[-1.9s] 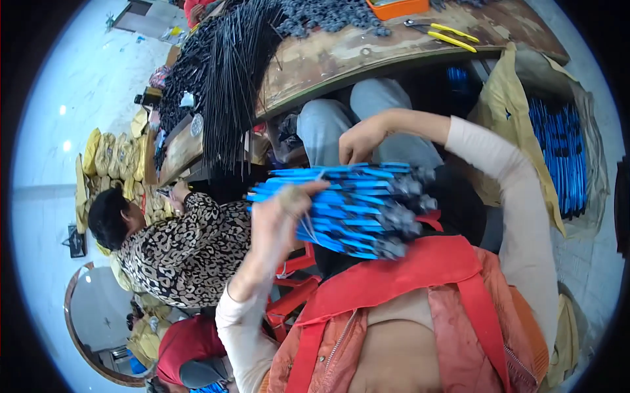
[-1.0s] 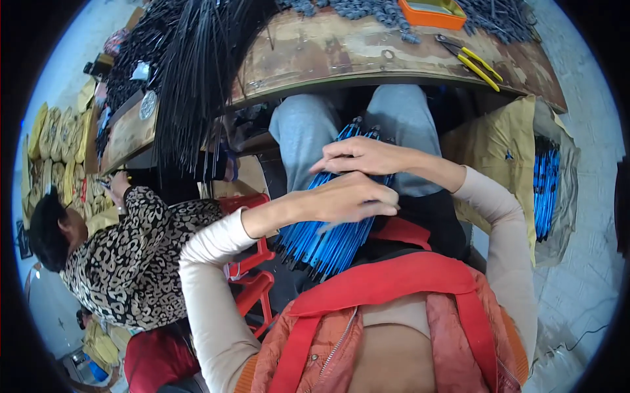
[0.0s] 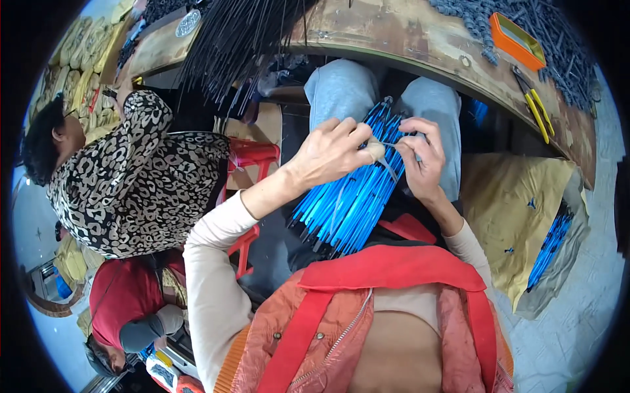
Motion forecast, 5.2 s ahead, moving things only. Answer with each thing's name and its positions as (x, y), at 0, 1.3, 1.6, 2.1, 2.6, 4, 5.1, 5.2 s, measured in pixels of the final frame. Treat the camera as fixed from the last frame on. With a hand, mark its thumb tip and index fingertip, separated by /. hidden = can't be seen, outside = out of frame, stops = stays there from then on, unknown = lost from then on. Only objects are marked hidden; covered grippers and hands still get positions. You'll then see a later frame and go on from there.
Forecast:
large bundle of blue umbrella frames: (356, 187) (354, 189) (351, 185) (351, 186) (356, 186) (461, 97) stops
white tying strap: (386, 152) (380, 162) (381, 160) (386, 166) (378, 161) (366, 134) hidden hidden
left hand: (364, 155)/(370, 148) (368, 156)/(357, 151) (379, 143)/(370, 152) (380, 156)/(377, 153) (372, 160)/(372, 152) (330, 108)/(337, 110) (321, 109)/(331, 100) (324, 108)/(334, 99)
right hand: (398, 145)/(402, 144) (400, 166)/(397, 161) (398, 165)/(400, 158) (387, 153)/(386, 146) (387, 171)/(391, 168) (399, 161)/(382, 142) (417, 111)/(418, 107) (413, 115)/(414, 113)

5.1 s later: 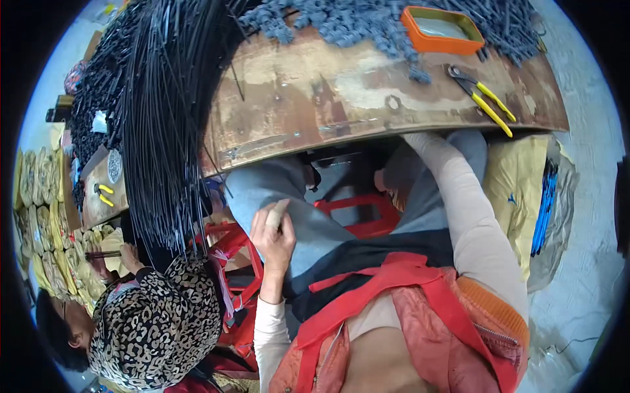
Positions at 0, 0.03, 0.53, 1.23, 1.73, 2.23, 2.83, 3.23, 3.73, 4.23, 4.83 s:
small bunch of blue umbrella ribs: hidden hidden hidden hidden hidden hidden hidden hidden (565, 228) (555, 234) (529, 209)
left hand: (282, 213)/(287, 203) (284, 211)/(289, 201) (296, 207)/(300, 199) (291, 215)/(298, 204) (311, 201)/(317, 190) (299, 200)/(308, 189) (433, 230)/(443, 222) (460, 235)/(469, 234) (510, 234)/(515, 231) (576, 213)/(574, 193) (544, 187)/(546, 184)
right hand: (370, 137)/(370, 130) (369, 142)/(368, 137) (323, 224)/(319, 220) (330, 229)/(329, 225) (344, 223)/(344, 216) (349, 231)/(348, 224) (538, 228)/(539, 227) (525, 221)/(530, 220) (567, 227)/(567, 220) (566, 234)/(563, 222) (523, 224)/(526, 216)

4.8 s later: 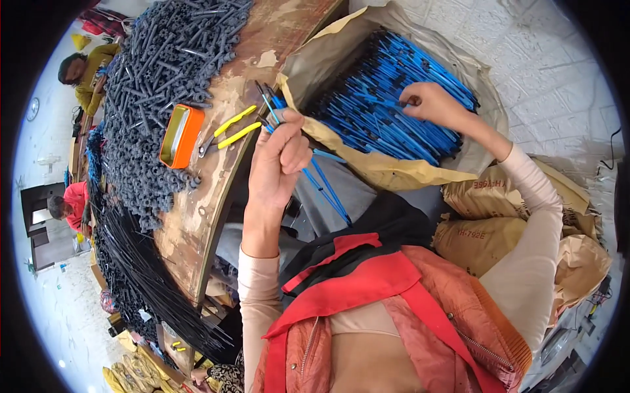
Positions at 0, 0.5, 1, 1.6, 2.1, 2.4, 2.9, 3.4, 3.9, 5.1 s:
small bunch of blue umbrella ribs: (303, 157) (343, 104) (226, 151) (317, 118) (285, 138) (271, 148) (303, 118) (317, 109) (259, 165) (320, 115)
left hand: (288, 127)/(295, 114) (352, 56)/(353, 51) (184, 135)/(191, 93) (315, 73)/(317, 66) (250, 98)/(257, 91) (271, 135)/(280, 117) (294, 77)/(296, 69) (316, 62)/(318, 62) (245, 145)/(262, 111) (329, 80)/(326, 75)
right hand: (408, 115)/(404, 104) (386, 74)/(385, 71) (389, 121)/(394, 117) (405, 60)/(403, 66) (393, 100)/(394, 96) (400, 119)/(396, 111) (420, 74)/(411, 66) (354, 81)/(340, 79) (401, 120)/(406, 114) (361, 118)/(355, 126)

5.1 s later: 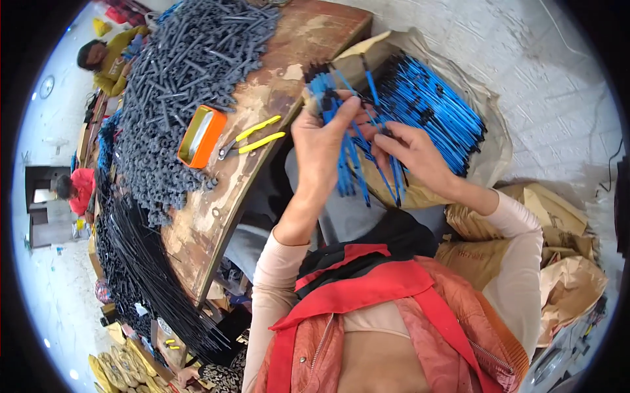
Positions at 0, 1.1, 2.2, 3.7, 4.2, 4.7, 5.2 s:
small bunch of blue umbrella ribs: (340, 133) (332, 152) (314, 124) (240, 256) (208, 305) (205, 303) (222, 302)
left hand: (351, 101)/(347, 95) (335, 134)/(338, 119) (321, 84)/(318, 78) (242, 256)/(232, 218) (199, 302)/(188, 294) (197, 298)/(187, 290) (219, 301)/(210, 299)
right hand: (377, 138)/(371, 146) (427, 130)/(425, 121) (362, 103)/(358, 114) (257, 239)/(271, 255) (235, 294)/(233, 290) (226, 286)/(230, 285) (241, 279)/(238, 277)

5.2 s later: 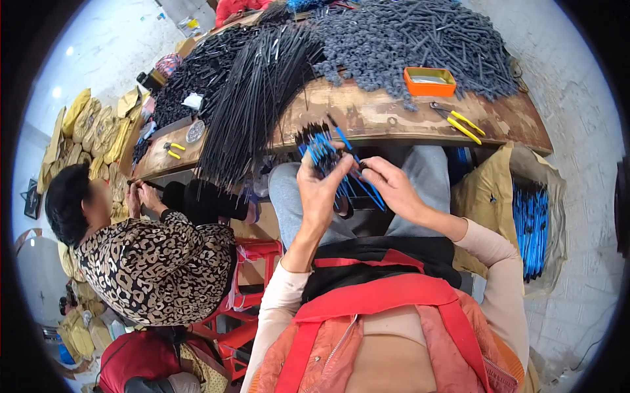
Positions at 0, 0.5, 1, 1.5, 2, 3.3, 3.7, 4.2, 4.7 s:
small bunch of blue umbrella ribs: (333, 167) (371, 151) (380, 158) (370, 164) (373, 201) hidden (367, 207) stops
thin metal wire: hidden hidden hidden hidden (388, 148) (370, 164) (371, 165) (369, 168) (366, 169)
left hand: (350, 162)/(343, 151) (369, 138)/(375, 127) (387, 147)/(390, 137) (380, 149)/(384, 140) (383, 188)/(388, 184) unknown
right hand: (365, 174)/(359, 171) (428, 142)/(425, 139) (431, 87)/(429, 85) (408, 120)/(397, 102) (387, 172)/(385, 161) (396, 182)/(379, 161) (401, 177)/(379, 160) (399, 177)/(381, 163) (394, 174)/(378, 164)

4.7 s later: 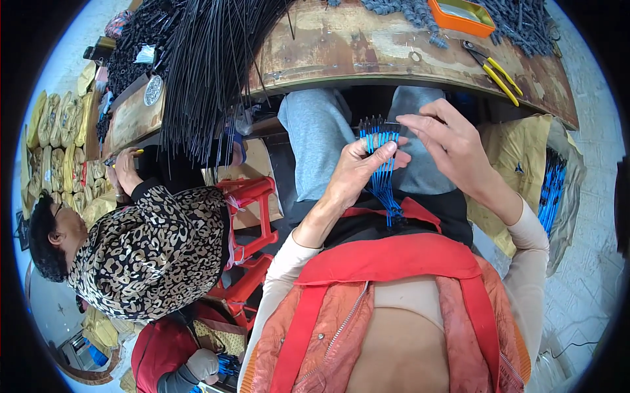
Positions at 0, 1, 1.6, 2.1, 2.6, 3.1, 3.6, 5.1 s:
small bunch of blue umbrella ribs: (382, 169) (383, 167) (382, 165) (397, 109) (397, 116) (384, 100) (372, 95) (374, 93)
thin metal wire: (388, 123) (382, 121) (377, 117) (407, 77) (402, 86) (391, 65) (369, 62) (368, 55)
thin metal wire: hidden hidden hidden hidden hidden outside (398, 38) (399, 29)
left hand: (391, 144)/(400, 142) (386, 136)/(404, 142) (383, 132)/(403, 139) (409, 98)/(416, 84) (411, 95)/(420, 85) (402, 91)/(410, 82) (391, 80)/(398, 72) (390, 76)/(400, 68)
right hand: (424, 133)/(406, 120) (417, 128)/(397, 113) (407, 119)/(384, 79) (465, 18)/(462, 12) (472, 22)/(469, 20) (441, 11)/(440, 6) (437, 61)/(413, 33) (440, 49)/(415, 25)

